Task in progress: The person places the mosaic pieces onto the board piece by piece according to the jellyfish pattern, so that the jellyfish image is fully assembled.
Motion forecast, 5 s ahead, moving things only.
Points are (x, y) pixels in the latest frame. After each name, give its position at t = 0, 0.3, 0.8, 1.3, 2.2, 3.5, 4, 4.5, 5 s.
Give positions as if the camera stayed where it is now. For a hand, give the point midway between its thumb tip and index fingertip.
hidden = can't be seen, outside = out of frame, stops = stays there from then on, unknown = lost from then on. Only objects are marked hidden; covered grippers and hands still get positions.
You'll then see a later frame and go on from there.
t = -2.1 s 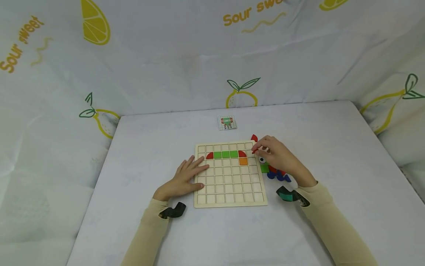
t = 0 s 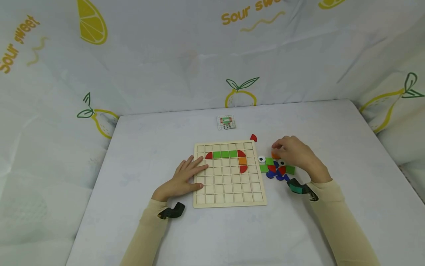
white eye tile: (262, 159) (262, 159) (261, 159) (259, 155) (234, 161) stops
right hand: (279, 151) (280, 152) (266, 160) (264, 154) (238, 160) (259, 150) (281, 155) (290, 165) (289, 167)

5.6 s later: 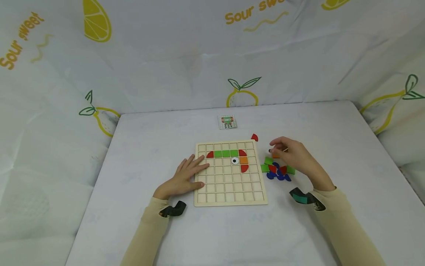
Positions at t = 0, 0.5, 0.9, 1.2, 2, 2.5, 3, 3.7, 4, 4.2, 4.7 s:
white eye tile: (271, 150) (241, 136) (230, 135) (224, 136) (218, 156) (219, 162) stops
right hand: (276, 150) (248, 137) (235, 135) (229, 136) (223, 155) (222, 161) (225, 156) (241, 138) (254, 136) (262, 138) (266, 135)

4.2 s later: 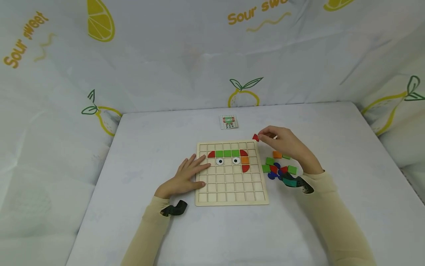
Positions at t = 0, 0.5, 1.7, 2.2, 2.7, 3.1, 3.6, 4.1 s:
orange square tile: (278, 154) (278, 154) (275, 154) (274, 144) (249, 134) (225, 137) (213, 149) (211, 159)
right hand: (263, 138) (268, 135) (279, 152) (279, 145) (254, 135) (230, 139) (217, 150) (215, 158)

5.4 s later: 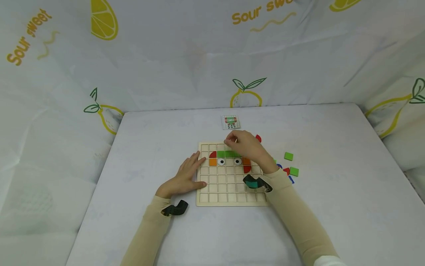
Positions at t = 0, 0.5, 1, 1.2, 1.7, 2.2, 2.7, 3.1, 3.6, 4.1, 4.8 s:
red quarter-circle tile: (259, 138) (258, 138) (257, 136) (257, 134) (245, 137) (221, 155) (215, 168) stops
right hand: (231, 143) (264, 132) (263, 138) (262, 137) (249, 133) (225, 152) (218, 165) (215, 166) (219, 169) (219, 167) (217, 170)

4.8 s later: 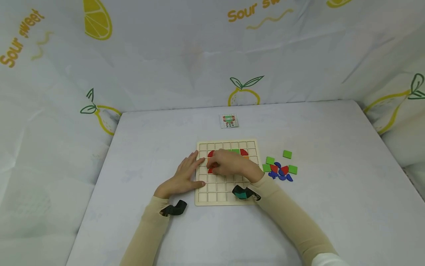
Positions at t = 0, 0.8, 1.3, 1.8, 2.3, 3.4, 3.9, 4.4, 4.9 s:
right hand: (216, 170) (215, 175) (216, 174) (214, 171) (216, 170) (220, 158) (246, 140) (284, 143) (292, 153)

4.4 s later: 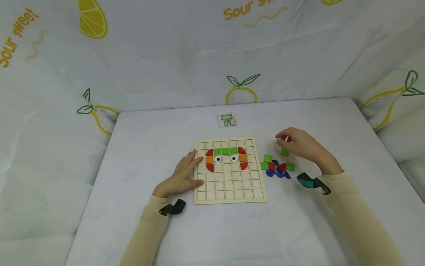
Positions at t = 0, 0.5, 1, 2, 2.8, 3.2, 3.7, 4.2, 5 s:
green square tile: (285, 152) (284, 151) (283, 153) (244, 149) (236, 165) stops
right hand: (281, 141) (290, 151) (289, 153) (250, 149) (239, 164) (239, 166) (238, 168) (237, 168) (273, 152)

